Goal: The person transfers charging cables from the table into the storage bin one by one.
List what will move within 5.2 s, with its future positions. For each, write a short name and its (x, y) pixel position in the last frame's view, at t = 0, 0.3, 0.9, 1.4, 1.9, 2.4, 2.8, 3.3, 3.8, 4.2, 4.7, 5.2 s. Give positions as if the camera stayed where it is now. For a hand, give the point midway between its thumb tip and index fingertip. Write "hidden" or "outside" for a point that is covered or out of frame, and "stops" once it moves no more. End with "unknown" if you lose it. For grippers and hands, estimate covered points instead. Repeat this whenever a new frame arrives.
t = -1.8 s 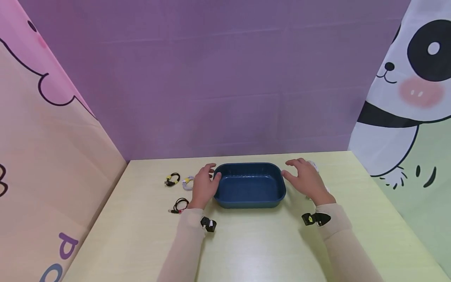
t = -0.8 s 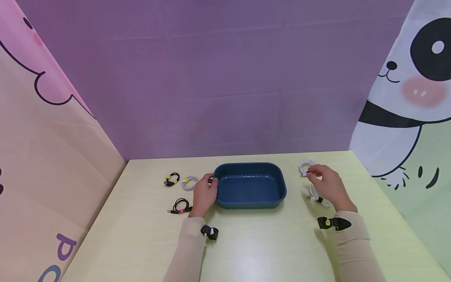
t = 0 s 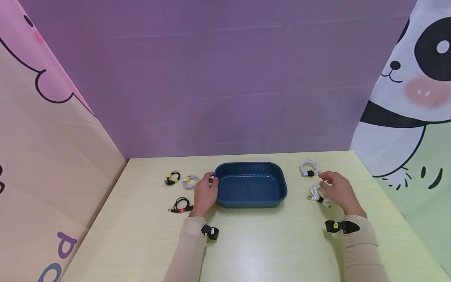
right hand: (311, 179) (311, 181) (313, 186) (314, 188) (316, 192) (316, 192) (315, 191) (314, 189) (314, 189) (315, 187) (314, 185) (313, 183)

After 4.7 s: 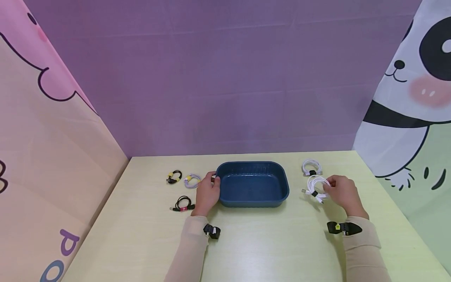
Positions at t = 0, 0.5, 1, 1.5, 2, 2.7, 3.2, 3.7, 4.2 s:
large coiled white charging cable: (318, 188) (317, 187) (315, 186) (314, 183) (312, 183) (310, 181) (307, 180) (303, 179) (300, 177)
right hand: (316, 185) (315, 183) (313, 182) (312, 181) (310, 180) (308, 178) (306, 177) (303, 175) (300, 174)

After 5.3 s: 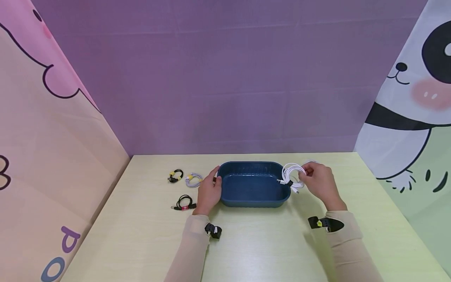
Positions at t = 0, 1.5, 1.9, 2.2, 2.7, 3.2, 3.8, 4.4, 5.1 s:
large coiled white charging cable: (293, 177) (283, 177) (280, 177) (278, 179) (276, 180) (273, 182) (271, 184) (270, 186) (268, 188)
right hand: (293, 172) (282, 172) (280, 172) (278, 172) (275, 174) (272, 175) (270, 177) (268, 178) (266, 180)

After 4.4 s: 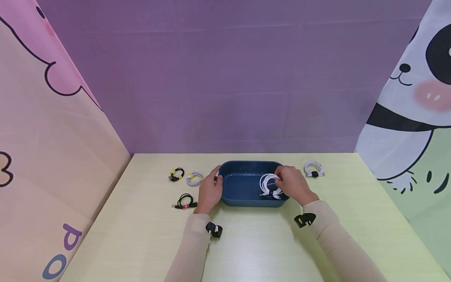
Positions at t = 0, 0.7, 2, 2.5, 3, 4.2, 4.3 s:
right hand: (268, 177) (267, 180) (265, 182) (265, 184) stops

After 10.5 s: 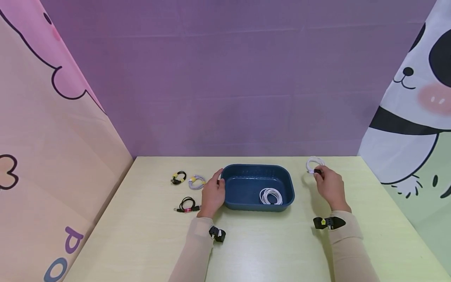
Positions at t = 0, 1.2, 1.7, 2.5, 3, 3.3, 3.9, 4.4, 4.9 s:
small coiled white charging cable: (316, 166) (310, 161) (308, 160) (301, 161) (296, 162) (293, 163) (289, 164) (285, 165) (282, 167)
right hand: (307, 170) (302, 166) (300, 166) (292, 167) (288, 169) (286, 169) (281, 171) (278, 171) (276, 173)

